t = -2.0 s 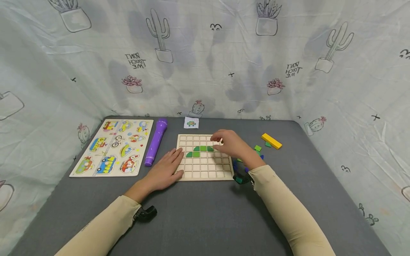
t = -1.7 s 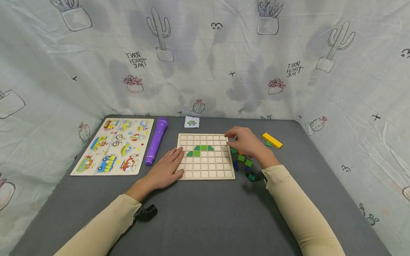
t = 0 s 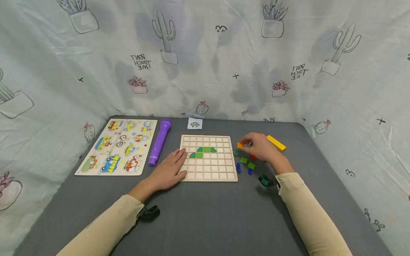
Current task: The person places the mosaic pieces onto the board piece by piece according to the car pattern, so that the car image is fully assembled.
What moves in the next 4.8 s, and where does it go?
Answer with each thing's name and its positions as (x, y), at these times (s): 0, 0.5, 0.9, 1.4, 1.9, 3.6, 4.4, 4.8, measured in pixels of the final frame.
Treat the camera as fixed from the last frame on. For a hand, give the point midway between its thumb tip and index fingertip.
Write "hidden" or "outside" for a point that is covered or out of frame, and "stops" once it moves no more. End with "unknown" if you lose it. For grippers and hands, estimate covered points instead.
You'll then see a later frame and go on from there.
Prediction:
orange square mosaic piece: (240, 145) (229, 144) (218, 144) (209, 150) (206, 154) stops
right hand: (239, 148) (228, 145) (217, 147) (207, 153) (205, 156) (233, 145) (253, 157) (252, 159)

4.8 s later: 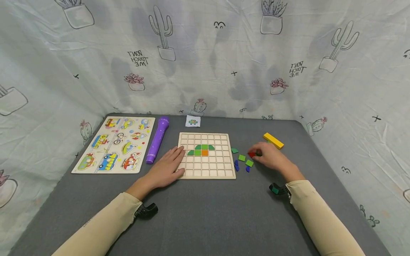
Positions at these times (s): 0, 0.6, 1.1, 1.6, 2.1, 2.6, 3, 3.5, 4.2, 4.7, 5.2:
red quarter-circle mosaic piece: (252, 154) (251, 151) (245, 146) (235, 143) (226, 142) (217, 143) (214, 148) (211, 153) stops
right hand: (250, 156) (248, 155) (241, 150) (232, 147) (222, 145) (213, 147) (209, 152) (208, 153) (214, 149) (234, 145) (253, 146)

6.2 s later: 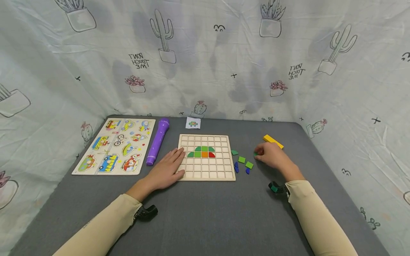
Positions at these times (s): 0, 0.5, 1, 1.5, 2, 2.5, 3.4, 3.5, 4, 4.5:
dark green quarter-circle mosaic piece: (256, 154) (253, 151) (241, 142) (228, 142) (221, 150) (218, 155) stops
right hand: (254, 157) (250, 153) (236, 145) (223, 145) (216, 153) (216, 155) (225, 145) (231, 142) (256, 137) (234, 152)

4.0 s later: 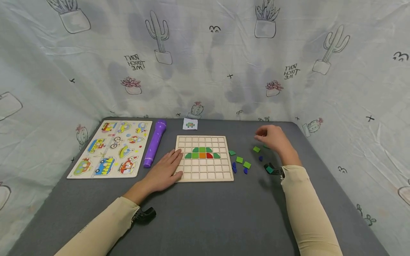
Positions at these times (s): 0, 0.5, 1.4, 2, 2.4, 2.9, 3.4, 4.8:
dark green quarter-circle mosaic piece: (232, 153) (231, 152) (235, 149) (232, 145) (224, 143) (211, 145) (195, 151) (188, 160)
right hand: (253, 137) (231, 152) (232, 150) (230, 147) (222, 145) (209, 148) (193, 154) (185, 163)

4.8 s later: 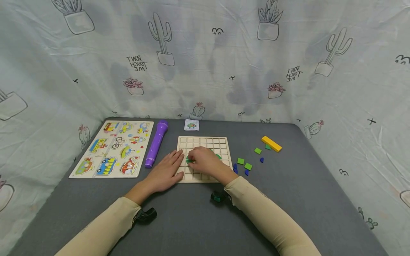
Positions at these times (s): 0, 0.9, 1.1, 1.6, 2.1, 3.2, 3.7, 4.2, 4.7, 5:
light green square mosaic piece: (258, 151) (258, 151) (258, 151) (258, 151) (257, 150) (250, 145) (240, 143) (228, 142) (213, 146) (206, 147)
right hand: (186, 164) (225, 145) (239, 143) (256, 148) (257, 151) (250, 146) (240, 145) (227, 144) (211, 148) (204, 150)

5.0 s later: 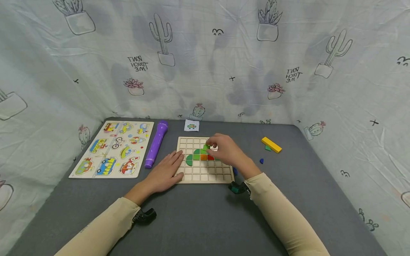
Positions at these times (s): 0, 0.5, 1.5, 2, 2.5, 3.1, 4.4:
light green square mosaic piece: (206, 148) (197, 157) (196, 162) stops
right hand: (204, 151) (196, 159) (194, 166) (204, 152) (223, 146) (239, 154) (238, 162)

